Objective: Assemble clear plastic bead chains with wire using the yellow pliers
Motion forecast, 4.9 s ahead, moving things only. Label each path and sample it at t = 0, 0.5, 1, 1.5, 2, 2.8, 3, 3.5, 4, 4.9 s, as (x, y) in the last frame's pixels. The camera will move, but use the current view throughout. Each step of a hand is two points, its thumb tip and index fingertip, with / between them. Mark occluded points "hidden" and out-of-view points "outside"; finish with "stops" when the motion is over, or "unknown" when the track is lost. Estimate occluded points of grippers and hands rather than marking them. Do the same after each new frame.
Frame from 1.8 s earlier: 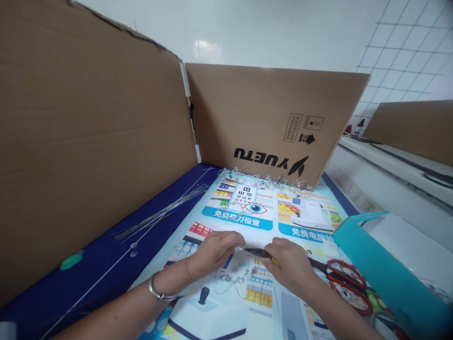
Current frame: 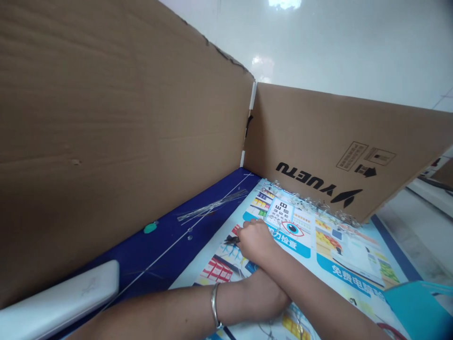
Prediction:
yellow-handled pliers: (235, 241) (234, 243) (280, 236) (315, 279) (308, 280) (312, 280) (309, 282) (322, 275) (317, 279) (313, 280)
clear bead chain on wire: (283, 326) (282, 326) (281, 327) (286, 303) (291, 308) (294, 286) (294, 286) (294, 285) (286, 293) (286, 296)
right hand: (241, 240)/(243, 238) (246, 247)/(245, 247) (282, 240)/(286, 240) (320, 286)/(325, 290) (319, 286)/(318, 291) (309, 282)/(321, 300) (305, 284)/(318, 303) (326, 282)/(329, 283) (336, 283)/(329, 281) (331, 285)/(323, 280)

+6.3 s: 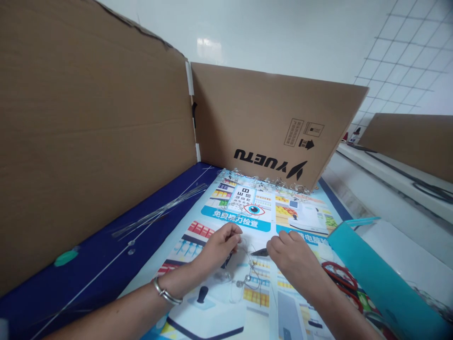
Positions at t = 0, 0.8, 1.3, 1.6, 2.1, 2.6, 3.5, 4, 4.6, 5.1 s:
clear bead chain on wire: (243, 275) (234, 284) (232, 280) (233, 280) (235, 280) (238, 280) (241, 282) stops
left hand: (239, 237)/(242, 236) (248, 250)/(252, 251) (243, 243)/(243, 249) (244, 244)/(245, 249) (241, 244)/(244, 247) (240, 246)/(243, 250) stops
right hand: (279, 249)/(275, 253) (272, 245)/(273, 247) (270, 249)/(271, 249) (267, 258)/(268, 260) stops

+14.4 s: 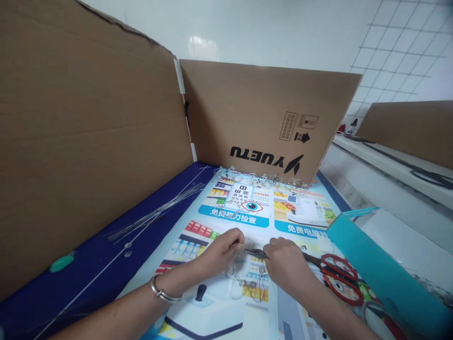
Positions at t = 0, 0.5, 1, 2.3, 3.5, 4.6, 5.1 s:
clear bead chain on wire: (244, 280) (245, 281) (246, 282) (246, 283) (231, 276) (234, 279) (235, 280)

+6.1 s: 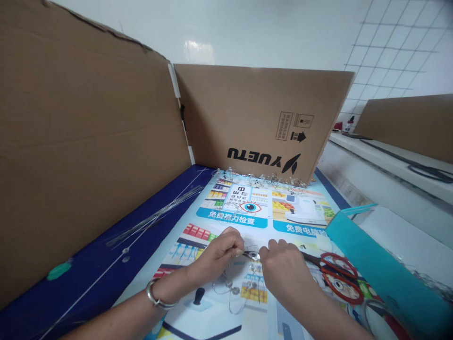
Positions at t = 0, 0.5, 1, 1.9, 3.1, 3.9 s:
yellow-handled pliers: (256, 256) (256, 256) (263, 245) (254, 250) (257, 256) (256, 255)
clear bead chain on wire: (231, 282) (232, 283) (235, 267) (238, 273) stops
left hand: (242, 248)/(242, 255) (242, 248)/(242, 255) (232, 234)/(233, 237) (240, 244)/(238, 247) (239, 247)/(239, 255) (239, 246)/(243, 249)
right hand: (273, 262)/(267, 263) (273, 262)/(267, 263) (267, 249)/(269, 253) (265, 251)/(264, 253) (271, 257)/(268, 260) (272, 256)/(267, 258)

